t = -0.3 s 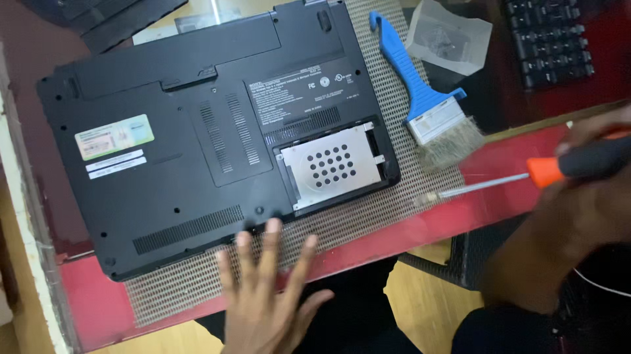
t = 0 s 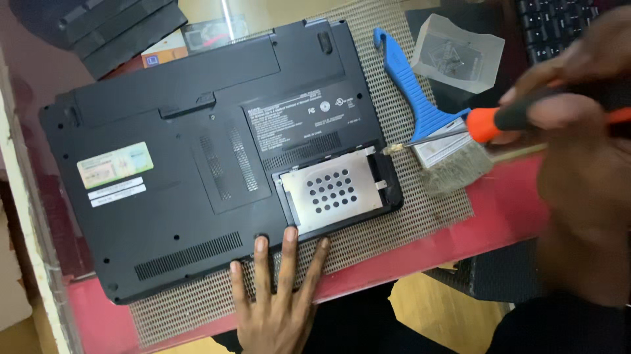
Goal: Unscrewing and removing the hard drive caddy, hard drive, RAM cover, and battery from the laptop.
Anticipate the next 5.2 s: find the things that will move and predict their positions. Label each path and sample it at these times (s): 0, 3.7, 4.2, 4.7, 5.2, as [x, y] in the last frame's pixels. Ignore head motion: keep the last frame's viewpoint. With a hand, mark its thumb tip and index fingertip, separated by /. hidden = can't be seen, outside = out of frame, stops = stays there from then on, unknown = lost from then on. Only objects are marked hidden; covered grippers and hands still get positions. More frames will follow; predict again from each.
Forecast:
orange and black screwdriver: [483, 124] hidden [485, 126] [377, 90] [321, 140]
left hand: [310, 276]/[325, 244] [414, 172]/[431, 162] [399, 167]/[419, 161] [269, 163]/[310, 76] [295, 195]/[306, 198]

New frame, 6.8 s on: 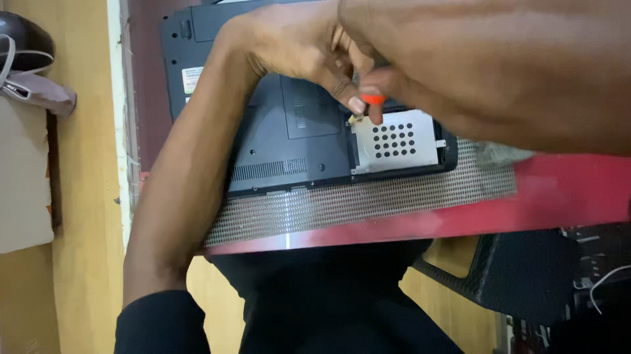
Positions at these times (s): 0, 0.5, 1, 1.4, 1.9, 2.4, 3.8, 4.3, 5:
orange and black screwdriver: [372, 97] [373, 80] [388, 62] [381, 69] [375, 83] [376, 82] [378, 55] [377, 65] [387, 45]
left hand: [363, 123]/[381, 115] [364, 110]/[381, 112] [387, 106]/[365, 73] [377, 106]/[385, 101] [381, 102]/[391, 107] [390, 109]/[384, 101] [392, 87]/[374, 71] [396, 99]/[418, 74] [365, 85]/[396, 85]
right hand: [365, 90]/[353, 65] [356, 73]/[412, 68] [404, 76]/[384, 47] [384, 57]/[391, 73] [381, 75]/[392, 55] [394, 77]/[378, 79] [393, 71]/[387, 45] [387, 51]/[398, 44] [358, 75]/[395, 63]

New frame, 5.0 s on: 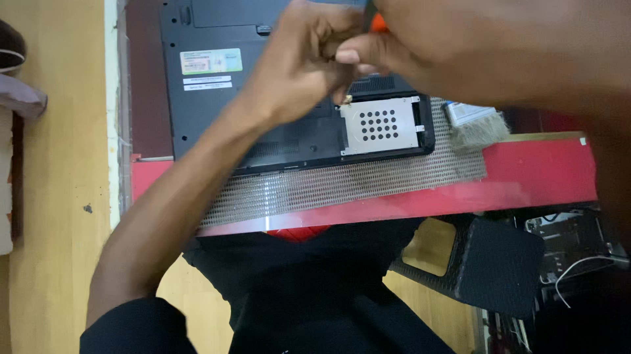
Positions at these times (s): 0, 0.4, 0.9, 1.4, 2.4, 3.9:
orange and black screwdriver: [373, 31] [373, 58] [372, 63] [366, 60] [375, 69] [390, 113]
left hand: [355, 64]/[382, 63] [368, 68]/[387, 54] [377, 65]/[378, 61] [392, 89]/[379, 70] [384, 103]/[355, 98] [360, 160]/[362, 158]
right hand: [348, 59]/[378, 52] [450, 64]/[418, 46] [391, 59]/[379, 45] [394, 54]/[370, 57] [400, 49]/[426, 12] [388, 70]/[418, 60]

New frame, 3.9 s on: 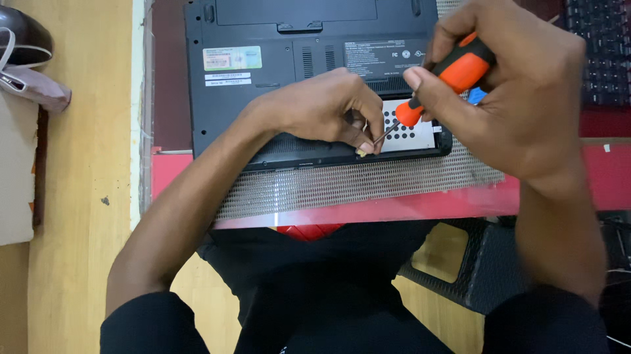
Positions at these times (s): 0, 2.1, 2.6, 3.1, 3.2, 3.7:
orange and black screwdriver: [409, 113] [402, 129] [402, 130] [403, 127] [403, 128] [392, 133]
left hand: [377, 159]/[379, 157] [412, 161]/[408, 154] [411, 158]/[407, 156] [411, 152]/[407, 152] [409, 155]/[407, 153] [395, 165]/[387, 162]

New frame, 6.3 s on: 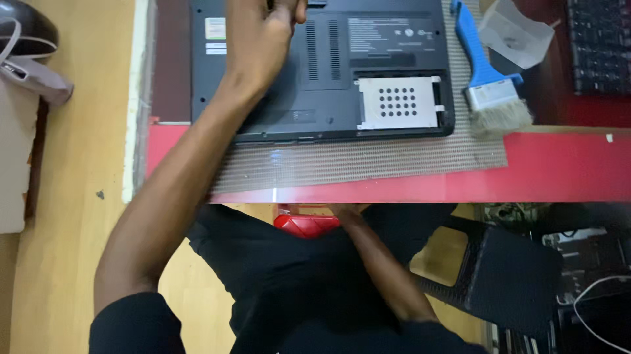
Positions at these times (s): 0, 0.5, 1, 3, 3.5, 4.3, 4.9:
orange and black screwdriver: hidden outside hidden outside outside outside [611, 0]
left hand: outside/[296, 28] outside outside/[299, 7] [315, 11]/[325, 33] [337, 39]/[344, 34] [436, 58]/[416, 71] [515, 23]/[496, 41]
right hand: [352, 175]/[349, 161] [334, 165]/[342, 166] [281, 208]/[292, 181] [332, 181]/[320, 177] [325, 198]/[326, 203] outside outside

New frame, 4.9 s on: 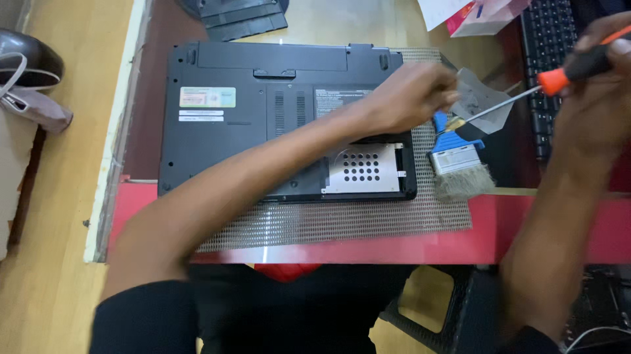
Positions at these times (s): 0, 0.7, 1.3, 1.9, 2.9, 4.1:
orange and black screwdriver: [553, 82] [475, 73] [356, 20] [296, 20] [297, 16] [302, 12]
perforated silver hard drive caddy: [362, 168] [362, 168] [362, 168] [356, 172] [347, 158] [345, 156]
left hand: [464, 100]/[448, 113] [409, 98]/[401, 118] [323, 71]/[316, 95] [293, 44]/[297, 69] [289, 45]/[294, 73] [289, 49]/[295, 77]
right hand: [608, 50]/[596, 50] [537, 55]/[551, 32] [408, 158]/[403, 137] [350, 199]/[327, 160] [327, 199]/[322, 178] [322, 199]/[320, 184]

